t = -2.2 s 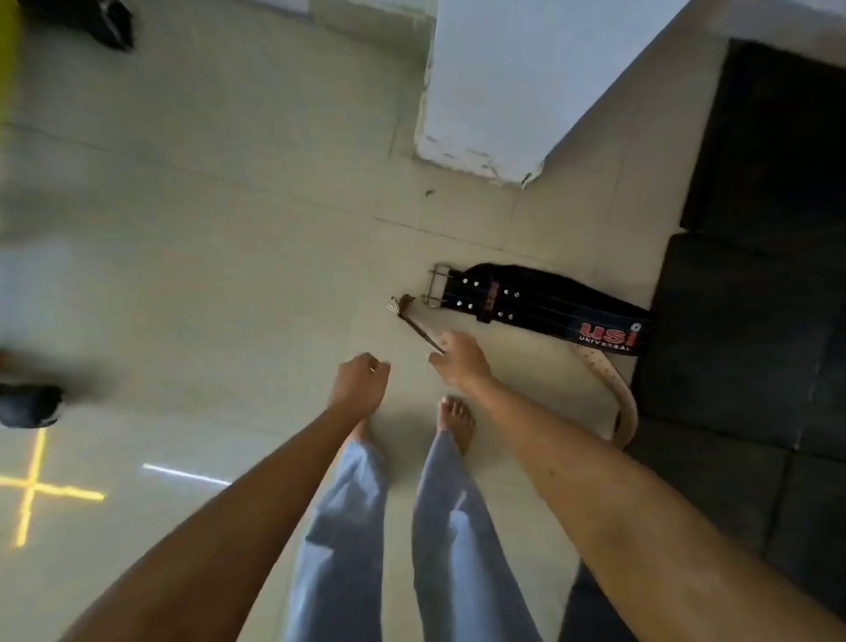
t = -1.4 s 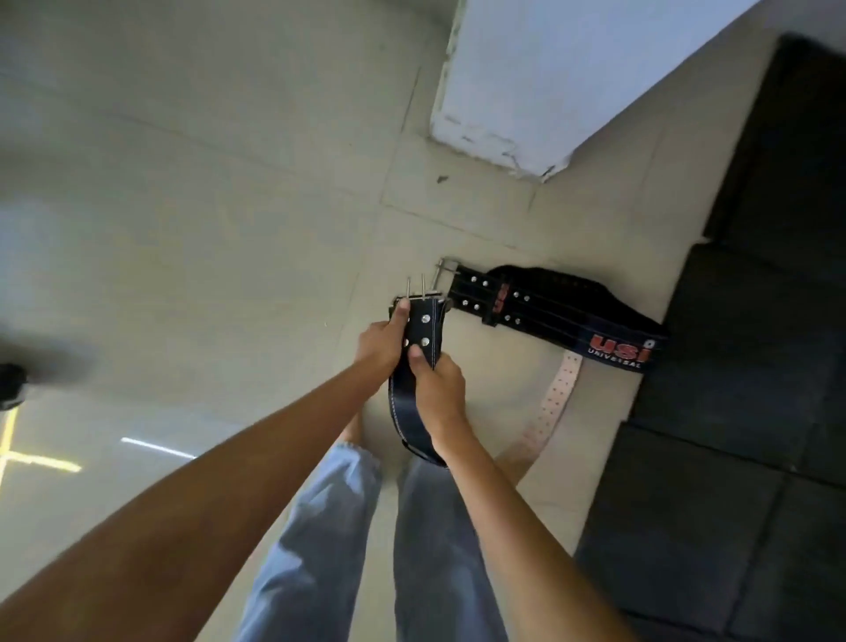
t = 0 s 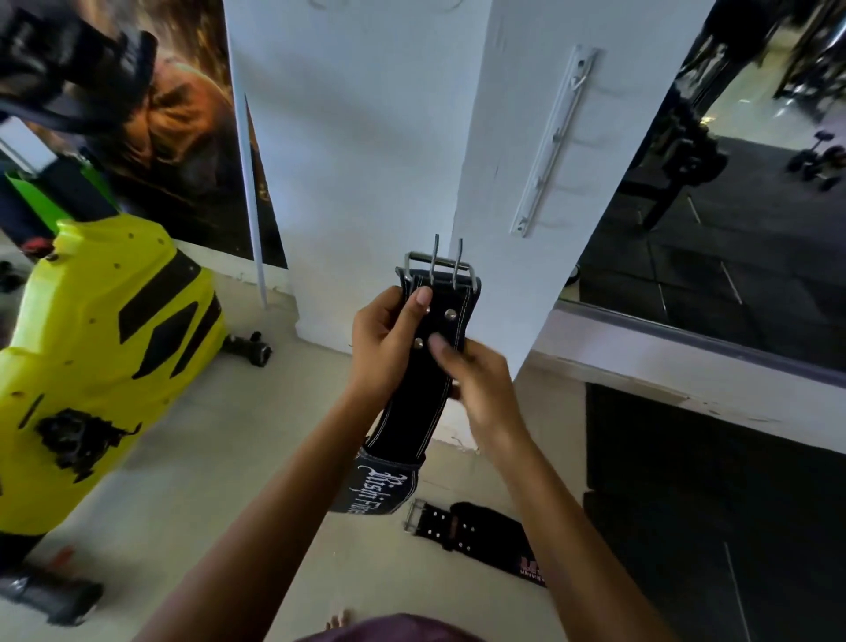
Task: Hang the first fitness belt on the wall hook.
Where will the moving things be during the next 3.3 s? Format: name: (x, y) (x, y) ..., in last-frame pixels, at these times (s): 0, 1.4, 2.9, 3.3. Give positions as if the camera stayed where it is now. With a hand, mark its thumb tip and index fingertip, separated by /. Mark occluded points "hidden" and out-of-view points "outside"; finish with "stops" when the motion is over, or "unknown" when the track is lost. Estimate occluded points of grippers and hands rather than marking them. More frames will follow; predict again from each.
black Rishi Fitness leather belt: (387, 470) (408, 475) (386, 478) (382, 446)
left hand: (427, 287)/(415, 322) (424, 450)/(421, 435) (425, 336)/(408, 281) (463, 307)/(458, 273)
right hand: (426, 343)/(424, 340) (444, 287)/(447, 289) (444, 320)/(475, 294) (470, 291)/(490, 281)

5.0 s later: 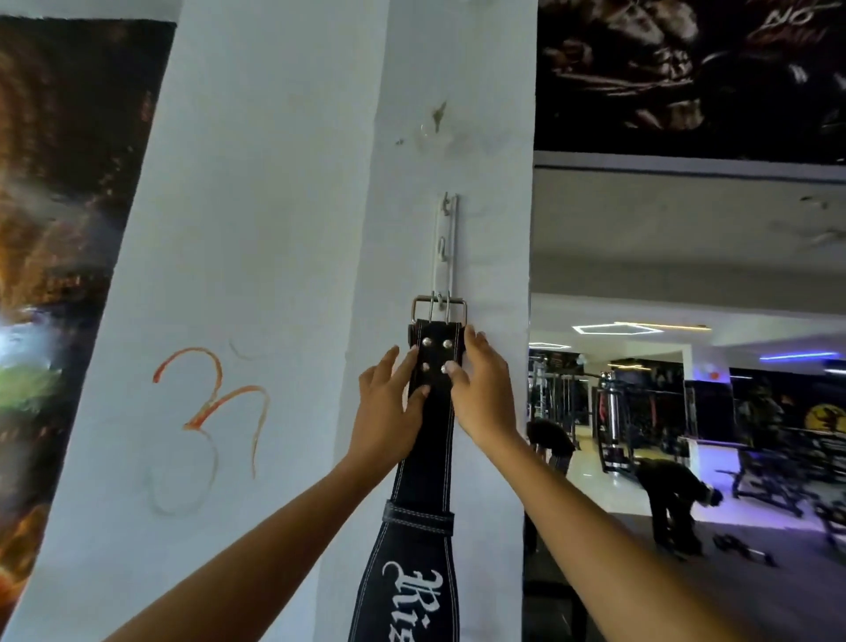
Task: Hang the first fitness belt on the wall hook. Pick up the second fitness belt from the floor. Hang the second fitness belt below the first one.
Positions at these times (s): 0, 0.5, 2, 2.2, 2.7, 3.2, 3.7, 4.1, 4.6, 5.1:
black Rishi Fitness leather belt: (411, 582) outside stops
left hand: (423, 385)/(414, 346) outside unknown
right hand: (450, 361)/(469, 323) outside unknown

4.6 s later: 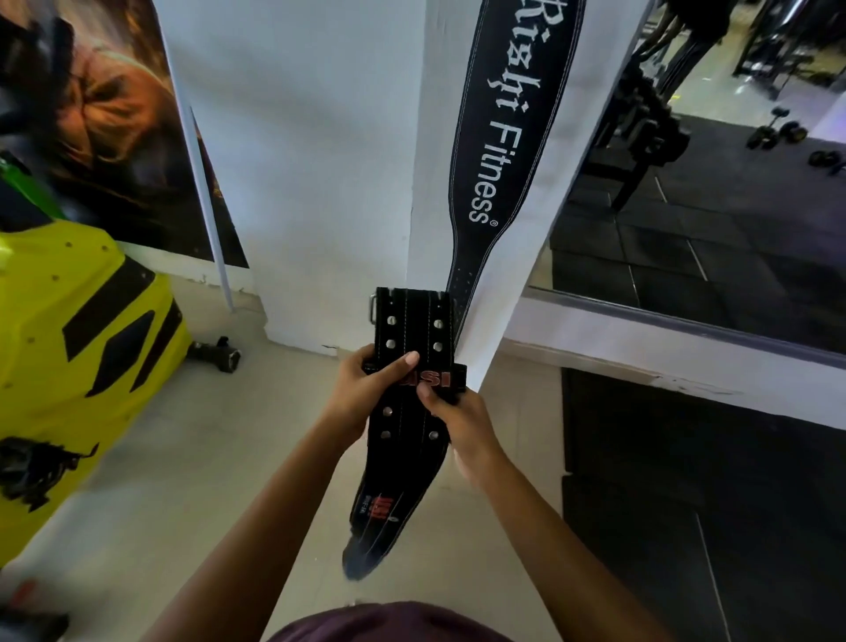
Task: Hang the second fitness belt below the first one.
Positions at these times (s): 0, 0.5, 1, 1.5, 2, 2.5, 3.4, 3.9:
black USI belt with red logo: (400, 457) (416, 473) (431, 465) (483, 465) (488, 436) (455, 292) outside outside
left hand: (413, 355)/(411, 352) (421, 459)/(419, 435) (439, 363)/(431, 344) (488, 461)/(475, 445) (471, 315)/(477, 323) (462, 165)/(473, 179) outside outside
right hand: (416, 385)/(415, 377) (438, 373)/(437, 367) (442, 409)/(445, 394) (502, 360)/(505, 357) (508, 330)/(503, 333) (510, 193)/(501, 193) outside outside

